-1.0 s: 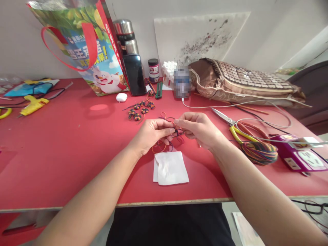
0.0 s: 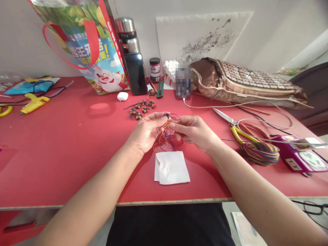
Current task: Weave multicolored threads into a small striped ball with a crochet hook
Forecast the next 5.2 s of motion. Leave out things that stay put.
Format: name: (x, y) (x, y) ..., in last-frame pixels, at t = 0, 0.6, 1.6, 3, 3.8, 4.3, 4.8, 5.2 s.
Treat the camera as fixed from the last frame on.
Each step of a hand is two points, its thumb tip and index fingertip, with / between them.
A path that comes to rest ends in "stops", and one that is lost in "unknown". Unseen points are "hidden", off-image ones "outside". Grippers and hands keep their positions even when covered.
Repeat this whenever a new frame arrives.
multicolored threads with small woven ball: (168, 131) (174, 134) (169, 130) (178, 136) (180, 131) (185, 135) (173, 133) (172, 132)
left hand: (170, 117)/(165, 116) (180, 127)/(174, 126) (170, 118)/(160, 117) (187, 137)/(188, 126) (187, 129)/(190, 124) (196, 139)/(193, 144) (180, 118)/(180, 119) (175, 120)/(175, 120)
right hand: (166, 124)/(173, 131) (170, 115)/(175, 122) (171, 113)/(172, 120) (177, 119)/(178, 117) (176, 113)/(181, 116) (173, 115)/(176, 119) (167, 123)/(170, 128) (208, 115)/(208, 120)

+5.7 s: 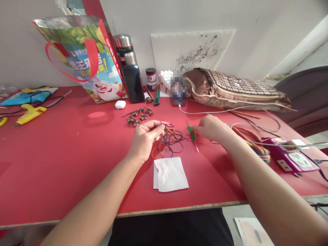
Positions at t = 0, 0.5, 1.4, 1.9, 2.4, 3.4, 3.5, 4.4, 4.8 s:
green-handled crochet hook: (192, 133) (194, 130) (214, 127) (199, 135) (200, 141) (196, 134) (197, 133) (195, 137) (199, 134)
left hand: (169, 126)/(167, 126) (171, 127)/(167, 128) (172, 129)/(170, 125) (173, 131)/(172, 124) (171, 132)/(170, 120) (179, 137)/(176, 120) (179, 137)/(174, 118) (180, 136)/(179, 120) (174, 128)/(176, 130)
right hand: (193, 128)/(198, 134) (190, 128)/(195, 131) (196, 120)/(197, 130) (182, 131)/(184, 133) (190, 130)/(184, 136) (182, 130)/(179, 132) (184, 127)/(180, 132) (177, 136)/(177, 132) (182, 134)/(184, 131)

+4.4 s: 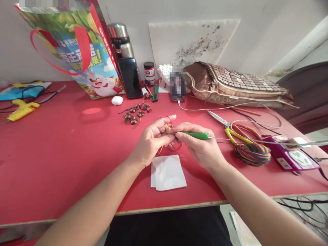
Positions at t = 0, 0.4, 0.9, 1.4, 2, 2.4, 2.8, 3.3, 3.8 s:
multicolored threads with small woven ball: (172, 140) (170, 140) (174, 142) (169, 143) (170, 144) (167, 141) (165, 137) stops
green-handled crochet hook: (194, 135) (199, 132) (198, 137) (195, 140) (194, 141) (190, 120) (191, 121) (192, 120) (187, 122)
left hand: (179, 135)/(177, 117) (172, 125)/(175, 128) (180, 142)/(185, 142) (175, 131)/(175, 129) (170, 129)/(177, 128) (174, 130)/(171, 134) (166, 123)/(156, 124) (156, 116)/(160, 130) (167, 125)/(168, 116)
right hand: (175, 134)/(176, 130) (180, 132)/(183, 129) (181, 140)/(181, 136) (178, 147)/(176, 144) (175, 149)/(175, 146) (168, 134)/(169, 128) (178, 127)/(175, 124) (180, 123)/(179, 121) (171, 125)/(172, 121)

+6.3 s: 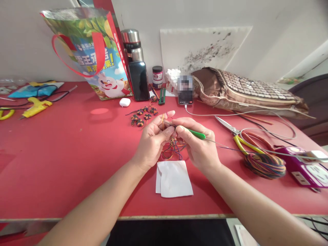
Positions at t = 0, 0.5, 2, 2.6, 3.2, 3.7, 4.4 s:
green-handled crochet hook: (194, 133) (186, 136) (182, 138) (186, 137) (198, 137) stops
left hand: (180, 126)/(175, 116) (177, 124)/(174, 113) (178, 123)/(171, 128) (178, 121)/(169, 126) (182, 128)/(181, 125) (183, 129)/(182, 123) (185, 128)/(186, 124)
right hand: (174, 129)/(173, 124) (176, 133)/(168, 120) (169, 142)/(169, 147) (172, 139)/(175, 118) (187, 136)/(185, 129) (187, 131)/(184, 126) (188, 130)/(180, 124)

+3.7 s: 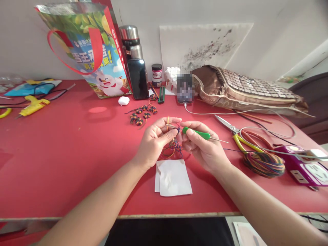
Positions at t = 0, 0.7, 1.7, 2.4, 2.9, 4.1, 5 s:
multicolored threads with small woven ball: (175, 140) (177, 140) (177, 146) (179, 142) (178, 140) (181, 142) (181, 142)
green-handled crochet hook: (197, 134) (198, 135) (204, 139) (202, 138) (203, 134) (212, 132) (213, 132)
left hand: (182, 128)/(181, 122) (184, 127)/(185, 123) (183, 137)/(173, 147) (188, 133)/(184, 122) (188, 134)/(183, 122) (183, 138)/(187, 125) (183, 140)/(188, 126)
right hand: (186, 130)/(183, 125) (187, 129)/(179, 123) (191, 138)/(186, 137) (185, 134)/(184, 129) (194, 127)/(186, 128) (200, 121)/(196, 134) (200, 120)/(196, 133)

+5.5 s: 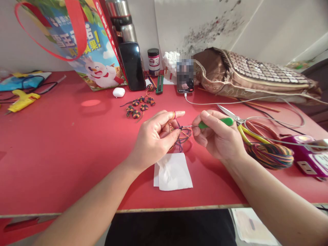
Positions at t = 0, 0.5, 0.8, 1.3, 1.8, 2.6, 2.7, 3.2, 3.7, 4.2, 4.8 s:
green-handled crochet hook: (216, 124) (214, 131) (214, 131) (208, 135) (207, 134) (213, 132) (214, 132) (211, 135) (212, 134) (213, 129) (210, 127)
left hand: (181, 131)/(187, 114) (176, 129)/(189, 121) (177, 128)/(182, 116) (188, 131)/(181, 114) (188, 129)/(182, 115) (187, 129)/(185, 118) (188, 129)/(186, 117) (188, 130)/(183, 116) (191, 131)/(184, 119) (189, 127)/(185, 118) (190, 128)/(183, 116)
right hand: (200, 110)/(197, 125) (194, 118)/(191, 133) (193, 118)/(191, 131) (184, 131)/(180, 128) (184, 130)/(180, 126) (185, 129)/(191, 129) (185, 129)/(189, 128) (182, 130)/(185, 128) (182, 131)/(187, 129) (185, 127)/(191, 125) (197, 118)/(193, 123)

